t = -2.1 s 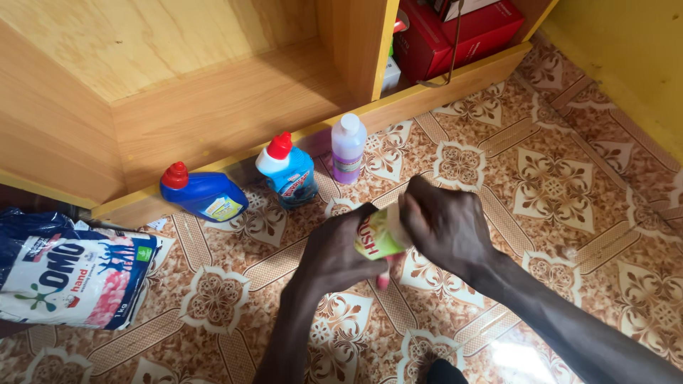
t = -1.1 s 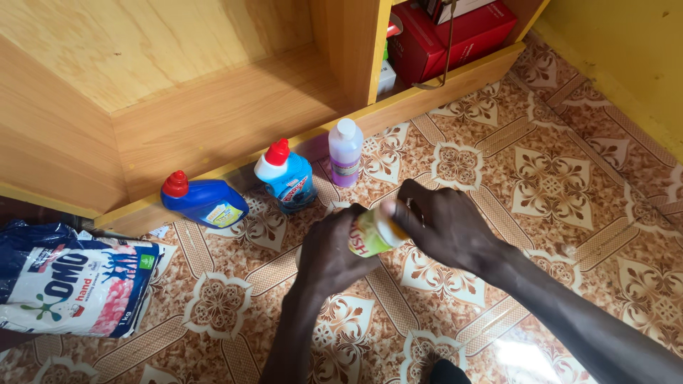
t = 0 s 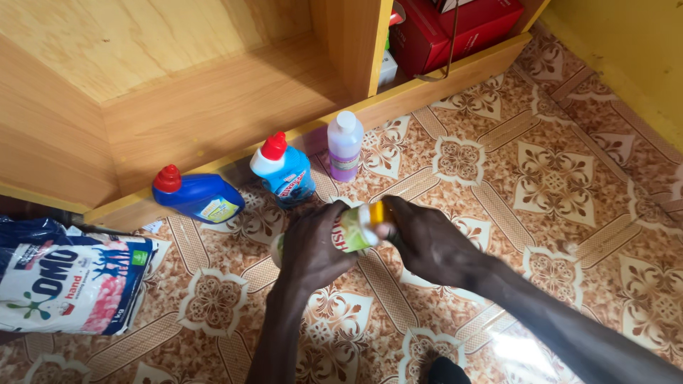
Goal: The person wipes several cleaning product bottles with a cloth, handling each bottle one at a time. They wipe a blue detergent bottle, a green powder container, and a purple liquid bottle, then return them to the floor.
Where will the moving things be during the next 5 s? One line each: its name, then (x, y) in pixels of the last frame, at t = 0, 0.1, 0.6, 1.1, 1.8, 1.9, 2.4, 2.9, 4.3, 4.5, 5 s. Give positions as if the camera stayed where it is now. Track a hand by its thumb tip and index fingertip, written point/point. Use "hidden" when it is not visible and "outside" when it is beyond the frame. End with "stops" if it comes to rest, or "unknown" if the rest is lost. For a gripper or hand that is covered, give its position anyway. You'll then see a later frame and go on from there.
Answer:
green powder container with yellow lid: (336, 231) (336, 233) (344, 231) (343, 229) (347, 212) (342, 213) (323, 203) (368, 272) (383, 241) (361, 219) (362, 205)
red and white striped cloth: hidden hidden hidden hidden (371, 220) (371, 218) (339, 219) (379, 228) (398, 200) (367, 205) (373, 217)
left hand: (356, 259)/(349, 217) (354, 250)/(350, 212) (362, 255)/(354, 215) (358, 258)/(348, 211) (371, 224)/(360, 187) (377, 221)/(368, 194) (299, 187)/(338, 174) (333, 206)/(367, 197) (380, 234)/(405, 248) (340, 220)/(367, 218) (344, 209)/(367, 204)
right hand: (379, 227)/(382, 219) (381, 214)/(393, 223) (377, 246)/(379, 203) (369, 252)/(374, 197) (376, 221)/(370, 200) (366, 235)/(359, 201) (340, 257)/(347, 205) (359, 205)/(353, 182) (397, 172)/(356, 191) (348, 218)/(360, 179) (360, 208)/(363, 197)

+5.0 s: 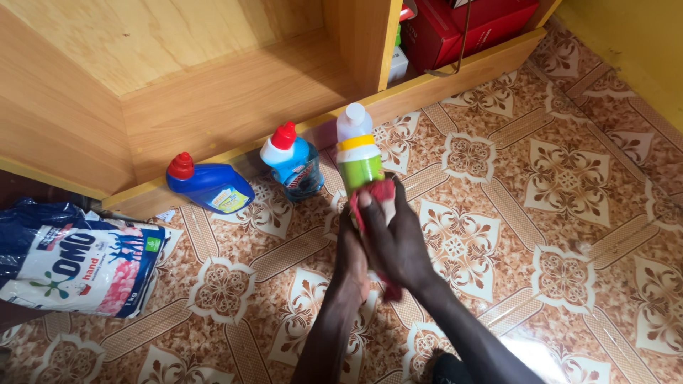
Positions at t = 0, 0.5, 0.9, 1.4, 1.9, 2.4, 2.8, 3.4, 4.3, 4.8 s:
green powder container with yellow lid: (366, 197) (361, 203) (338, 167) (335, 159) (356, 189) (300, 228) (349, 223) (384, 156) (364, 158) (364, 158)
red and white striped cloth: (377, 208) (393, 217) (375, 236) (378, 238) (392, 240) (339, 283) (369, 275) (397, 195) (349, 227) (349, 222)
left hand: (349, 201)/(371, 198) (334, 197)/(356, 185) (379, 188)/(346, 172) (377, 187)/(356, 159) (384, 219)/(367, 180) (325, 245)/(301, 203) (362, 240)/(351, 209) (379, 221)/(362, 205) (297, 219)/(335, 195) (330, 224)/(356, 208)
right hand: (364, 198)/(367, 189) (397, 180)/(375, 181) (391, 221)/(356, 222) (405, 198)/(377, 198) (408, 208)/(384, 208) (359, 240)/(339, 255) (333, 245)/(367, 189) (379, 160)/(406, 119) (359, 208)/(357, 177) (357, 172)/(346, 183)

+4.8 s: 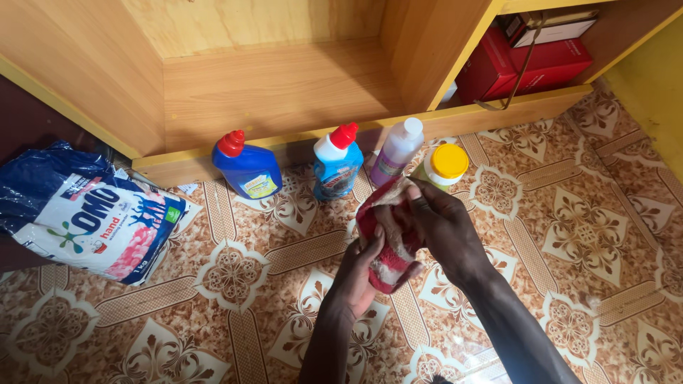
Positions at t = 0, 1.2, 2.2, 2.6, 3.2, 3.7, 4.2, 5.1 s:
red and white striped cloth: (388, 235) (392, 220) (341, 226) (329, 231) (354, 239) (359, 248) (346, 245) (367, 245)
clear bottle of purple liquid: (396, 153) (396, 153) (396, 153) (396, 153) (396, 153) (380, 163) (396, 205) (385, 275)
small white bottle cap: (413, 127) (413, 127) (413, 127) (413, 127) (413, 127) hidden hidden (426, 259)
left hand: (372, 232)/(391, 221) (347, 215)/(353, 210) (315, 227)/(331, 212) (300, 234)/(320, 215) (324, 241)/(346, 223) (329, 245)/(353, 233) (314, 239)/(345, 231) (367, 248)/(378, 237)
right hand: (412, 188)/(394, 196) (402, 211)/(391, 210) (375, 200)/(387, 176) (351, 210)/(355, 208) (408, 137)/(434, 76) (381, 175)/(384, 124) (419, 227)/(412, 181) (392, 264)/(386, 216)

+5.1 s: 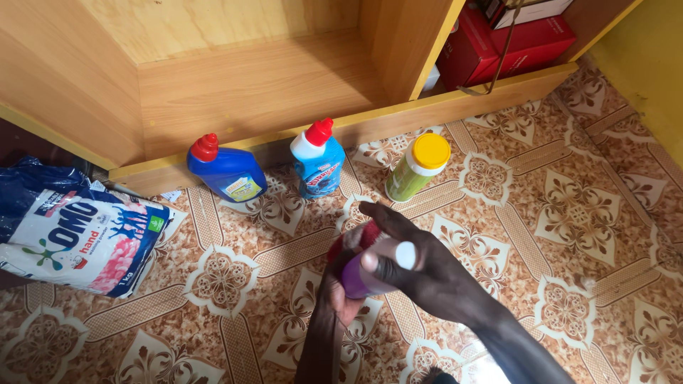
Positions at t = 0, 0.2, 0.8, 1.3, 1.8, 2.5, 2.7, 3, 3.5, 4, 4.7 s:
red and white striped cloth: (354, 241) (364, 250) (346, 228) (349, 227) (347, 229) (383, 217) (377, 221) (377, 228) (395, 237) stops
clear bottle of purple liquid: (372, 271) (378, 274) (378, 242) (380, 244) (376, 244) (379, 291) (423, 274) (513, 204) (510, 196) (513, 195) (520, 198)
small white bottle cap: (406, 255) (411, 265) (419, 215) (428, 218) (417, 268) (404, 329) (437, 319) hidden hidden hidden hidden
left hand: (354, 245)/(365, 233) (365, 243)/(383, 243) (343, 226)/(353, 228) (349, 234)/(354, 235) (353, 231)/(365, 219) (358, 216)/(383, 216) (350, 215)/(364, 202) (377, 239)/(373, 210) (366, 226)/(388, 216) (364, 225)/(392, 217) (367, 220)/(393, 215)
right hand: (369, 263)/(366, 213) (379, 283)/(383, 191) (424, 244)/(420, 176) (426, 230)/(441, 187) (477, 211)/(454, 232) (404, 282)/(375, 295) (443, 284)/(419, 283) (476, 235)/(472, 224) (452, 224)/(462, 208) (456, 226)/(476, 205) (461, 228)/(491, 205)

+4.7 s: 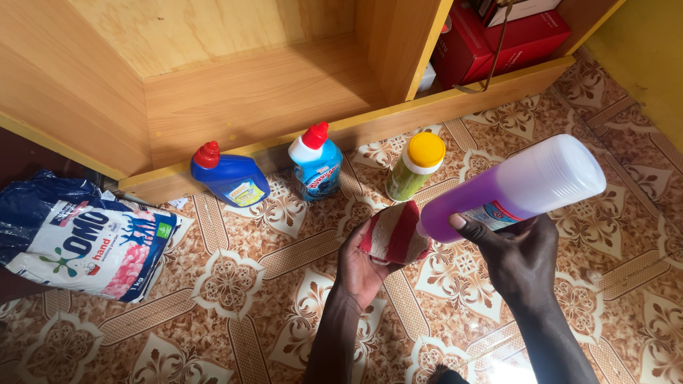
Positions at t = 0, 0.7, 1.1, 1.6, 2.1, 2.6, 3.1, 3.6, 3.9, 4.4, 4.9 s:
clear bottle of purple liquid: (510, 191) (547, 190) (540, 201) (491, 209) (502, 206) (496, 204) (487, 206) (498, 203) (490, 210) (488, 210) (500, 222)
right hand: (453, 223)/(483, 199) (499, 209)/(517, 208) (505, 216)/(514, 218) (460, 226)/(472, 223) (464, 223)/(478, 223) (484, 212)/(477, 217) (449, 225)/(465, 221) (461, 219)/(474, 219) (484, 212)/(475, 222) (455, 229)/(470, 221) (526, 219)/(501, 219)

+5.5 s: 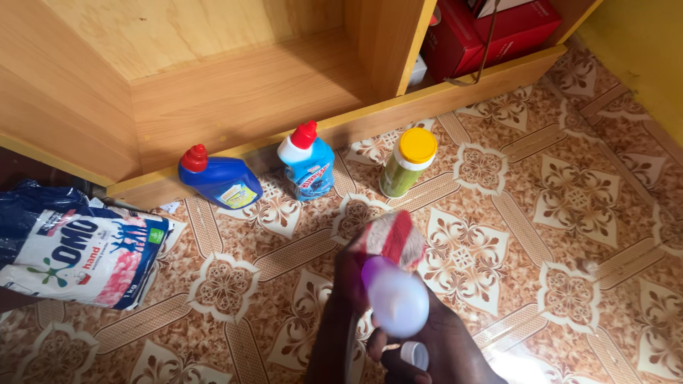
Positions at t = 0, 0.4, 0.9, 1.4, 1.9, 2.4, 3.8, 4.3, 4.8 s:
red and white striped cloth: (392, 239) (393, 238) (362, 239) (358, 234) (353, 237) (362, 236) (342, 234) (351, 226) (364, 227)
clear bottle of purple liquid: (392, 292) (373, 259) (391, 254) (389, 252) (387, 249) (393, 253) (353, 152) stops
small white bottle cap: (414, 355) (422, 298) (432, 223) (431, 219) (423, 217) (434, 223) hidden (359, 123) (359, 123)
left hand: (362, 235)/(375, 228) (355, 241)/(369, 232) (365, 249)/(362, 231) (358, 249)/(358, 230) (354, 243)/(356, 230) (360, 247)/(360, 228) (317, 235)/(328, 221) (321, 223)/(333, 210) (326, 206)/(326, 202)
right hand: (418, 281)/(380, 314) (455, 275)/(440, 256) (431, 245)/(418, 219) (430, 205)/(438, 228) (465, 207)/(455, 188) (440, 247)/(422, 216) (361, 137)/(357, 116) (366, 204)/(385, 181) (372, 217)/(362, 224)

